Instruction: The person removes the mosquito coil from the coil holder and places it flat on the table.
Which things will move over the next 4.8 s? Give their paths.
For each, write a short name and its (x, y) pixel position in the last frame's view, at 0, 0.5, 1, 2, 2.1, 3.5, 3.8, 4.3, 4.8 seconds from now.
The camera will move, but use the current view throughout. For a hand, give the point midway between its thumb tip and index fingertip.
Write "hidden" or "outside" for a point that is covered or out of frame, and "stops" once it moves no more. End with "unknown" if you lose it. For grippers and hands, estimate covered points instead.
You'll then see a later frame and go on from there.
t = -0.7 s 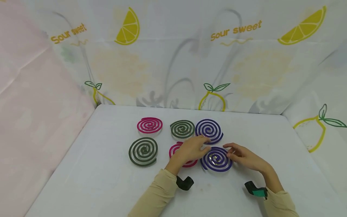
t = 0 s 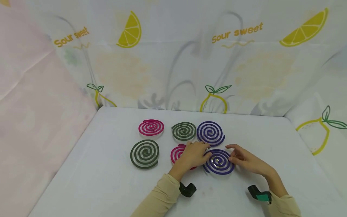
purple mosquito coil: (219, 162) (219, 162) (221, 162) (220, 158) (221, 157) (228, 137) (230, 136) (236, 136) (241, 137)
left hand: (208, 151) (208, 152) (209, 154) (208, 148) (208, 148) (211, 131) (213, 130) (218, 131) (224, 134)
right hand: (225, 154) (224, 156) (223, 156) (225, 150) (226, 150) (238, 130) (239, 129) (245, 129) (250, 130)

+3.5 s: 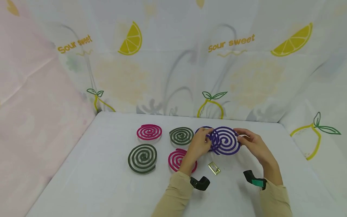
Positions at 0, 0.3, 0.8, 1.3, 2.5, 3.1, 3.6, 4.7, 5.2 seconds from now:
purple mosquito coil: (224, 140) (226, 139) (231, 139) (237, 141) (242, 146) (242, 149) (241, 152) (240, 156) (240, 156)
left hand: (208, 135) (209, 133) (214, 135) (220, 138) (227, 146) (229, 149) (228, 151) (228, 154) (227, 155)
right hand: (233, 134) (235, 133) (240, 133) (245, 134) (248, 139) (248, 143) (247, 145) (246, 149) (247, 150)

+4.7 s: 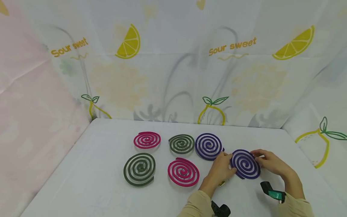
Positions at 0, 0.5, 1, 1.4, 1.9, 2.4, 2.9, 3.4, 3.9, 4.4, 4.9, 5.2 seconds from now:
left hand: (231, 162) (231, 163) (232, 163) (233, 163) (226, 153) (210, 141) (203, 138) (201, 140) stops
right hand: (251, 157) (251, 158) (250, 159) (247, 155) (242, 147) (230, 146) (224, 147) stops

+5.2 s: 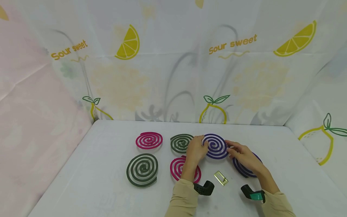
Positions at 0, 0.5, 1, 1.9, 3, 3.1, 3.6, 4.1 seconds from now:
purple mosquito coil: (215, 146) (216, 147) (217, 146) (223, 146) (225, 149) (225, 149) (228, 150) (231, 151)
left hand: (203, 139) (204, 141) (205, 139) (209, 141) (211, 142) (212, 142) (213, 143) (217, 145)
right hand: (224, 146) (225, 146) (226, 144) (231, 141) (233, 143) (233, 143) (235, 143) (239, 143)

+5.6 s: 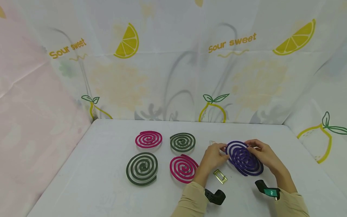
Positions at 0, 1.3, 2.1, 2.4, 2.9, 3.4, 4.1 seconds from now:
purple mosquito coil: (240, 155) (247, 159) (249, 162) stops
left hand: (226, 151) (231, 158) stops
right hand: (244, 145) (248, 149) (249, 151) (248, 150) (248, 151) (247, 151) (250, 146)

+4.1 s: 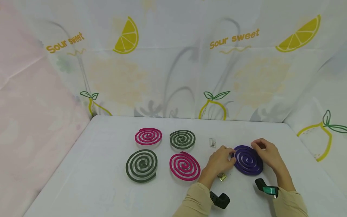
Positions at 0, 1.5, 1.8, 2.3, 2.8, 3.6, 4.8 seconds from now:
left hand: (233, 156) (229, 150) (223, 149) (211, 148) (200, 148) (192, 152) (170, 159)
right hand: (250, 144) (239, 140) (234, 141) (227, 142) (221, 144) (211, 150) (196, 164)

